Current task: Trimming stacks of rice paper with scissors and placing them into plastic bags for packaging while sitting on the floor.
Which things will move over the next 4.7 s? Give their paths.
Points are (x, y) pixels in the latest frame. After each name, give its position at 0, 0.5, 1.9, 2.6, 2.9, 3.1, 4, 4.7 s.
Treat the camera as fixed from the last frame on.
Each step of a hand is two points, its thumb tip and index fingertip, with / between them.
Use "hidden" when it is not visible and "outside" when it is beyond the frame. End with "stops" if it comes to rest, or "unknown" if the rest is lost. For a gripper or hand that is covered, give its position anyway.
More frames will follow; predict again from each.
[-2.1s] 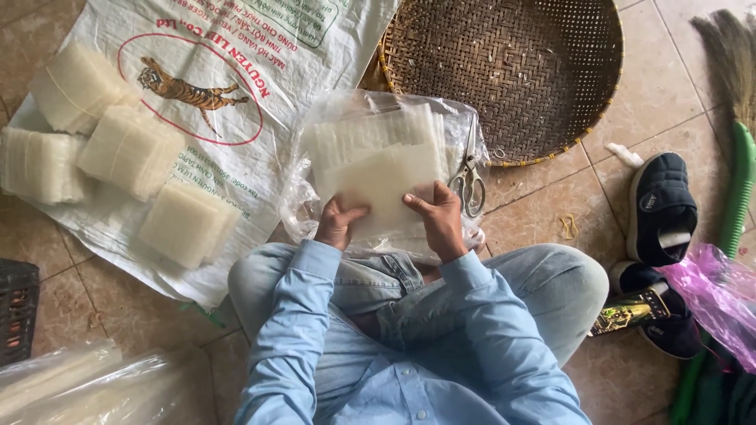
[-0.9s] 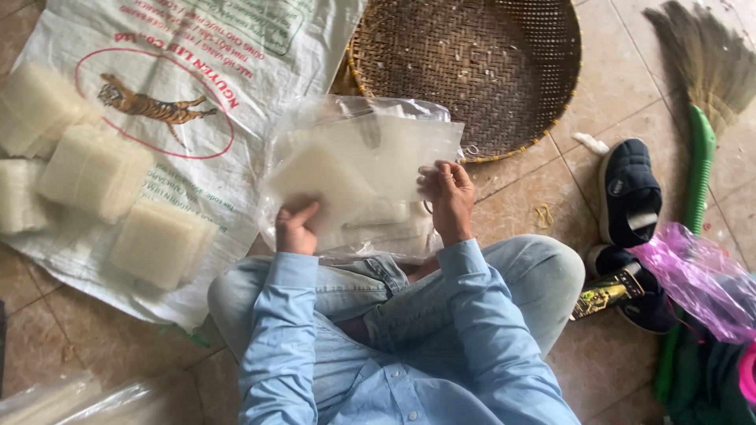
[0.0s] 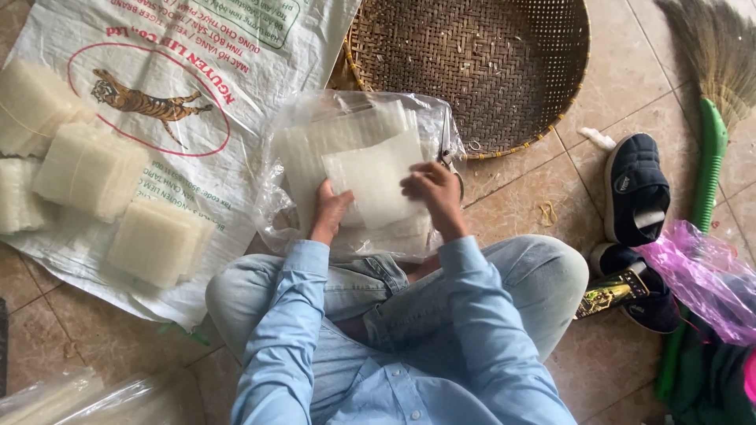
small square rice paper stack: (376, 179) (373, 185) (370, 180) (361, 182) (327, 186) (244, 201) (159, 242) (164, 242)
large rice paper stack: (337, 148) (337, 148) (337, 148) (337, 148) (337, 148) (337, 148) (337, 148) (354, 182)
left hand: (356, 194)/(344, 178) (355, 189)/(336, 179) (361, 196)/(345, 185) (360, 205)/(345, 195) (326, 211)/(308, 197) (257, 224)/(232, 220) (156, 261)/(137, 273) (330, 197)/(297, 185)
right hand: (414, 173)/(413, 166) (406, 189)/(411, 177) (389, 191)/(402, 165) (385, 193)/(389, 180) (383, 187)/(381, 170) (379, 186)/(377, 172) (385, 186)/(392, 176) (408, 197)/(427, 179)

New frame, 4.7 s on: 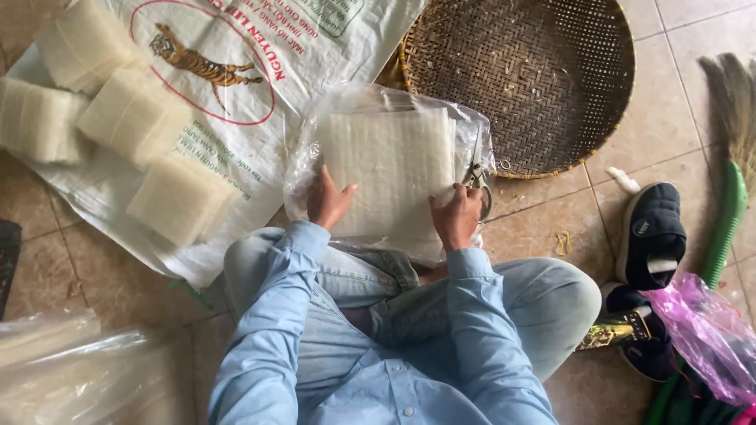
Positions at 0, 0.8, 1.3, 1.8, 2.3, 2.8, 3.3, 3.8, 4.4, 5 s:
large rice paper stack: (387, 175) (399, 165) (402, 170) (393, 145) (393, 159) (385, 161) (352, 125) (373, 130) (383, 130) (395, 147)
metal scissors: (476, 174) (476, 174) (476, 174) (476, 174) (481, 174) (479, 175) (456, 233) (408, 239) (408, 235) (408, 233)
left hand: (355, 185)/(324, 168) (349, 186)/(334, 172) (340, 187)/(327, 165) (338, 180)/(324, 195) (360, 173)/(331, 157) (344, 181)/(329, 168) (309, 163)/(294, 157) (330, 168)/(317, 159) (335, 174)/(326, 159) (344, 181)/(337, 170)
right hand: (433, 199)/(455, 185) (440, 193)/(467, 180) (457, 189)/(471, 173) (459, 191)/(464, 183) (485, 198)/(499, 191) (476, 205)/(485, 201) (449, 250)/(451, 256) (408, 257)/(404, 261) (407, 251)/(408, 263) (412, 245)/(408, 266)

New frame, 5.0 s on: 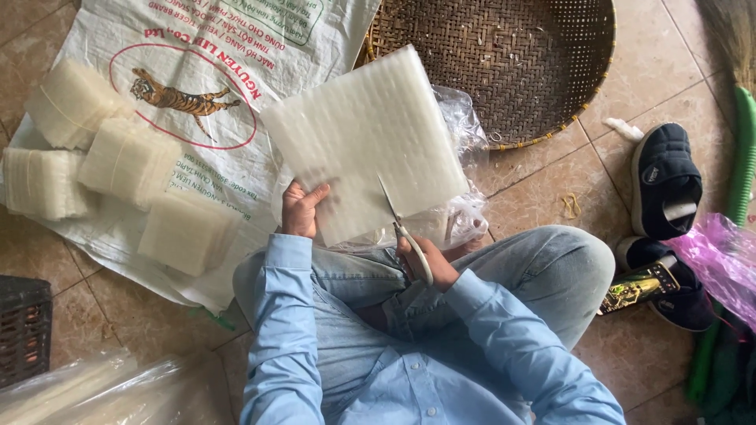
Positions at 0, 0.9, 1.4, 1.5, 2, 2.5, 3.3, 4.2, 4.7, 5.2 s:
large rice paper stack: (364, 144) (369, 168) (375, 175) (380, 178) (371, 181) (356, 184) (409, 173) (387, 175) (363, 184) (367, 184)
metal scissors: (399, 227) (395, 218) (393, 211) (393, 198) (389, 176) (382, 159) (437, 161) (433, 168) (430, 179) (430, 179)
black smartphone: (637, 288) (637, 288) (637, 288) (637, 288) (637, 288) (637, 288) (637, 288) (637, 288) (630, 290) (617, 291)
left hand: (325, 186)/(317, 176) (336, 194)/(328, 186) (337, 197)/(329, 190) (339, 200)/(330, 193) (341, 203)/(334, 196) (344, 203)/(336, 192) (408, 191)/(384, 177) (388, 187)/(367, 171) (360, 193)/(335, 181) (362, 192)/(344, 182)
right hand: (399, 237)/(400, 259) (396, 220)/(389, 250) (393, 208)/(391, 247) (394, 196)/(389, 236) (393, 167)/(381, 201) (384, 151)/(386, 188) (441, 191)/(454, 185) (469, 191)/(483, 172) (593, 272)/(637, 307) (609, 283)/(636, 302)

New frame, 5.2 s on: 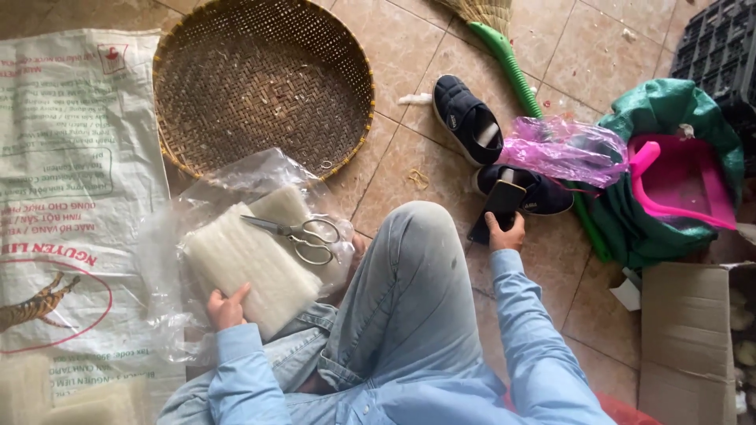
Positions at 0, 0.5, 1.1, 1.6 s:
large rice paper stack: (250, 269) (225, 278) (229, 279) (176, 296)
left hand: (249, 280)/(228, 282) (218, 291)/(198, 293) (223, 290)/(203, 293) (167, 326)/(147, 313)

